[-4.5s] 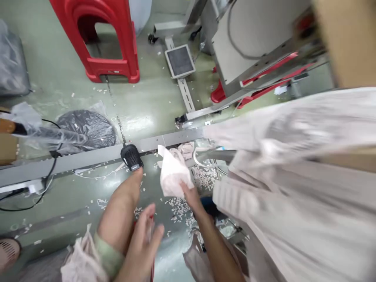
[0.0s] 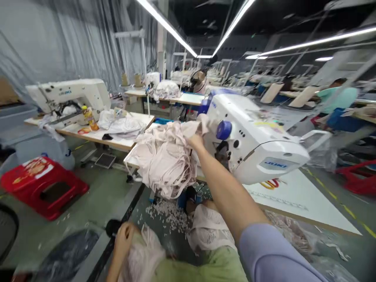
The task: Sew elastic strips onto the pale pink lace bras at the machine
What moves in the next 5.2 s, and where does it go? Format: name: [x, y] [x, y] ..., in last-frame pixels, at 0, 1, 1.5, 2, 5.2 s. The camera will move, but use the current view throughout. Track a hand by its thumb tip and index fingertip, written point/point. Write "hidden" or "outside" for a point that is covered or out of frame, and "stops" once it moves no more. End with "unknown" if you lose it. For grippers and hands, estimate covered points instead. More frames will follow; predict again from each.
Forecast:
pale pink lace bra: hidden outside [278, 262] hidden [250, 220]
left hand: [131, 228]/[131, 227] [203, 262]/[196, 266] [263, 240]/[248, 245] unknown

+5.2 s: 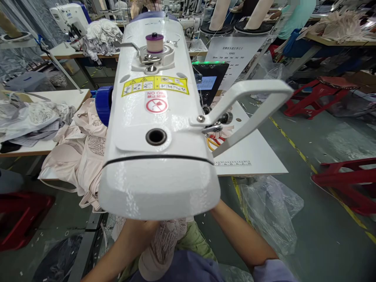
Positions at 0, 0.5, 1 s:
pale pink lace bra: [162, 244] [169, 238] [169, 220]
left hand: [162, 206]/[171, 198] [161, 208]/[168, 202] [153, 208]/[160, 202]

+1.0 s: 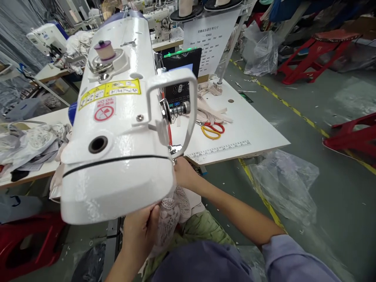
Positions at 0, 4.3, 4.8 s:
pale pink lace bra: [172, 215] [195, 242] [211, 269]
left hand: [155, 207]/[162, 200] [164, 229]/[168, 238] outside
right hand: [162, 168]/[163, 172] outside unknown

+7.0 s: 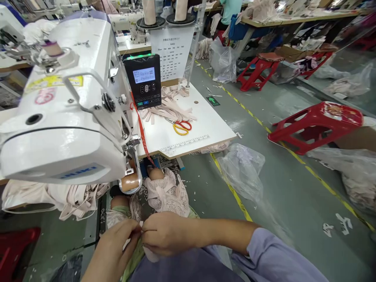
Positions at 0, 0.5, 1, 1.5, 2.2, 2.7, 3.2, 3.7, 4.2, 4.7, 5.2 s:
pale pink lace bra: [148, 247] [141, 243] [137, 238] [138, 226] [139, 224] [138, 207] [137, 206] [140, 201] [143, 196] stops
left hand: [138, 231]/[140, 236] [136, 220]/[137, 223] [130, 214]/[134, 221] [130, 219]/[133, 216] [133, 211]/[137, 213] [121, 200]/[125, 192] [117, 201]/[128, 188] [122, 198]/[130, 187] [125, 195]/[131, 188] [124, 195]/[131, 186] [125, 195]/[129, 187]
right hand: [144, 245]/[149, 242] [140, 231]/[140, 238] [135, 225]/[132, 230] [137, 207]/[140, 213] [140, 214]/[139, 216] [133, 186]/[139, 191] [136, 187]/[130, 182] [142, 188]/[139, 175] [138, 175]/[131, 177] [135, 171]/[126, 173] [137, 173]/[131, 173]

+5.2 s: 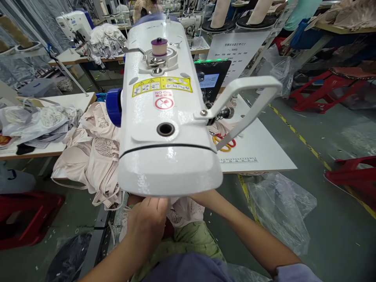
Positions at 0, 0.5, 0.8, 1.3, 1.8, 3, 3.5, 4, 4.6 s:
pale pink lace bra: [182, 211] [179, 210] [186, 233] [154, 244] [159, 243] hidden [164, 244] [171, 242] [168, 240]
red and yellow scissors: [225, 143] [225, 143] [225, 143] hidden hidden hidden hidden [182, 232] [183, 234]
left hand: [160, 202]/[166, 195] [158, 201]/[159, 197] [164, 222]/[167, 225] [134, 219]/[133, 222] [145, 221]/[151, 223] unknown
right hand: [177, 183]/[170, 180] [178, 185]/[175, 175] [176, 229]/[179, 235] [148, 211]/[150, 210] [155, 225]/[151, 215] unknown

